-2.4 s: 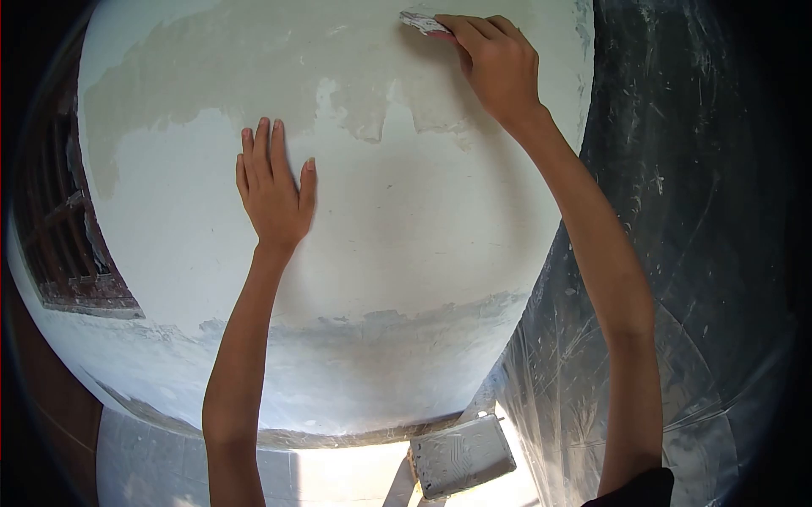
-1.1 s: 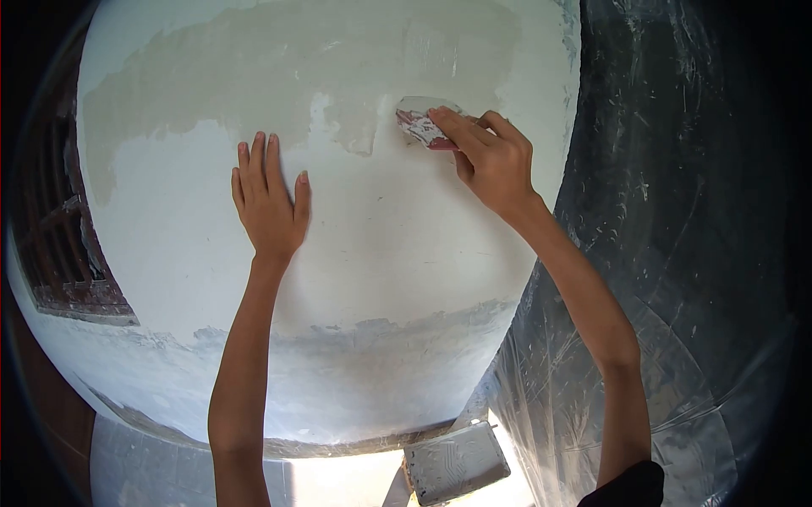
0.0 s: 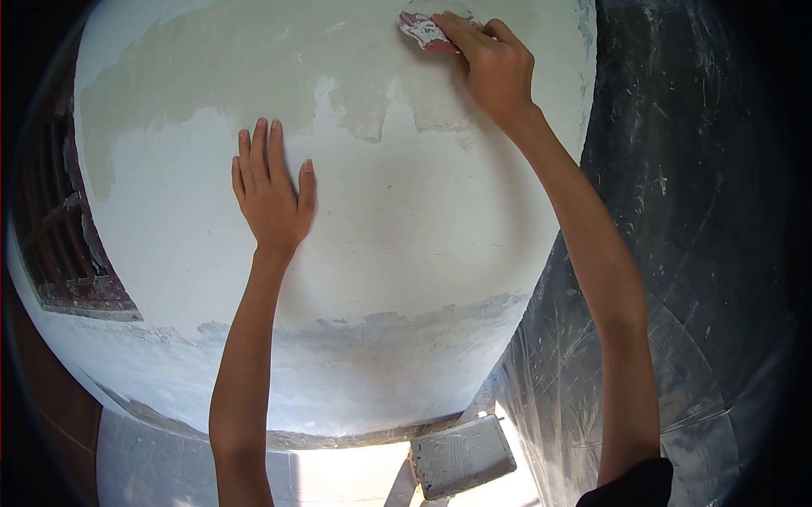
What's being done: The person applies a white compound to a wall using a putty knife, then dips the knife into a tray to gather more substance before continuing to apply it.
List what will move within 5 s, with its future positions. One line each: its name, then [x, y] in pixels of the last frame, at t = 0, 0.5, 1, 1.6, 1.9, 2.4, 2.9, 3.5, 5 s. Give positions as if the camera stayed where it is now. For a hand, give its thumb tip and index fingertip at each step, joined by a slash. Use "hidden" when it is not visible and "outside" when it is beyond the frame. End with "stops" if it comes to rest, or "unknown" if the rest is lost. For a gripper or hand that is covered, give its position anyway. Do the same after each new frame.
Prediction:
red putty knife: [430, 29] [468, 28] [449, 89] [426, 143] outside [459, 27] [440, 98] [485, 26] [436, 52]
right hand: [461, 44]/[438, 18] [502, 53]/[480, 21] [485, 109]/[463, 82] [460, 151]/[435, 126] [460, 18]/outside [489, 57]/[466, 29] [454, 104]/[456, 92] [495, 21]/[494, 23] [446, 45]/[460, 39]

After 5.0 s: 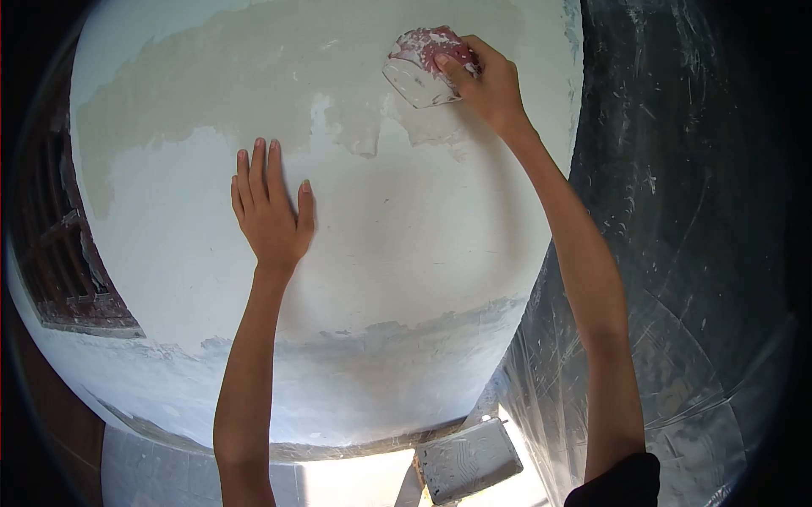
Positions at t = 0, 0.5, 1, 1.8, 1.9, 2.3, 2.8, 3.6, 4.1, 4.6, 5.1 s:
red putty knife: [426, 66] [418, 96] [505, 42] [427, 84] [424, 77] [543, 43] [512, 163] [492, 396] [480, 440] [463, 435] [457, 435]
right hand: [436, 59]/[449, 52] [427, 89]/[430, 74] [520, 40]/[521, 42] [439, 79]/[445, 69] [434, 71]/[443, 61] [546, 41]/[560, 45] [528, 159]/[523, 168] [506, 386]/[504, 393] [484, 437]/[487, 431] [467, 438]/[466, 432] [458, 437]/[463, 438]

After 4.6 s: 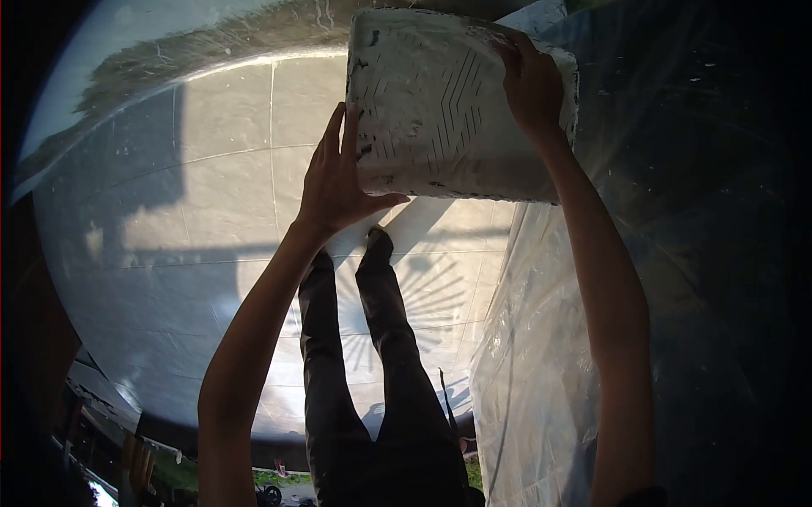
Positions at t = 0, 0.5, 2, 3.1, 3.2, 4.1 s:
red putty knife: [495, 38] [479, 31] [437, 158] [485, 135] [498, 127] hidden
left hand: [397, 195]/[351, 104] [392, 196]/[345, 104] [397, 194]/[348, 108] [394, 186]/[348, 102] [395, 170]/[344, 88] unknown
right hand: [503, 51]/[506, 38] [480, 38]/[489, 47] [444, 160]/[439, 143] [492, 120]/[477, 111] [513, 107]/[491, 98] unknown

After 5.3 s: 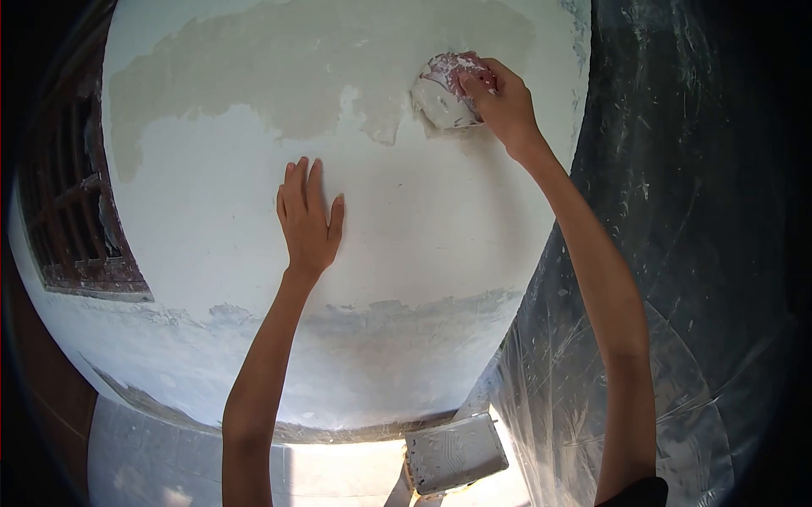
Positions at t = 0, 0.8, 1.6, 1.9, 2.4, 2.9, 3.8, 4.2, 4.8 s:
red putty knife: [450, 90] [408, 120] [410, 200] [397, 86] [400, 213] [431, 148] [429, 196] [388, 85] [415, 133]
right hand: [466, 76]/[464, 72] [432, 131]/[414, 117] [431, 211]/[414, 198] [426, 105]/[401, 82] [422, 223]/[400, 209] [451, 168]/[432, 143] [445, 210]/[428, 191] [421, 102]/[402, 81] [446, 152]/[424, 130]

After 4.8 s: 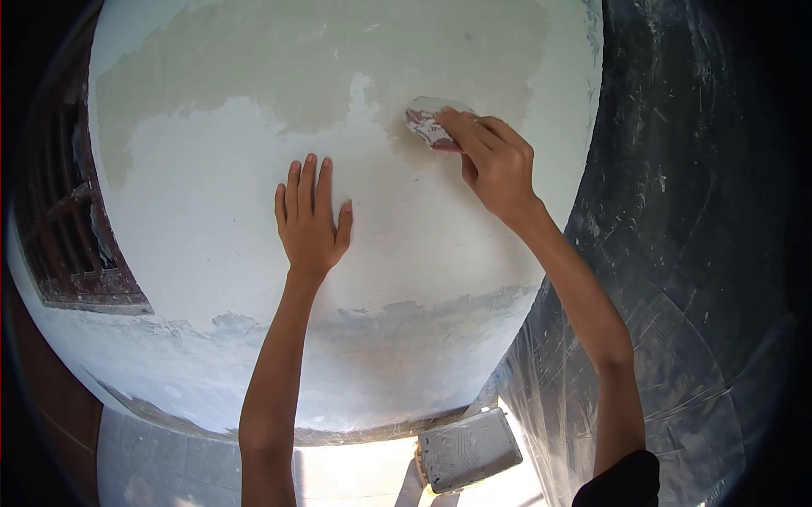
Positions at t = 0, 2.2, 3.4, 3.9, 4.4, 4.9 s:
red putty knife: [435, 123] [469, 106] [431, 130] [451, 113] [537, 91] [506, 78]
right hand: [468, 144]/[446, 120] [468, 100]/[479, 110] [430, 130]/[446, 128] [451, 108]/[456, 116] [539, 79]/[540, 93] [506, 74]/[515, 90]

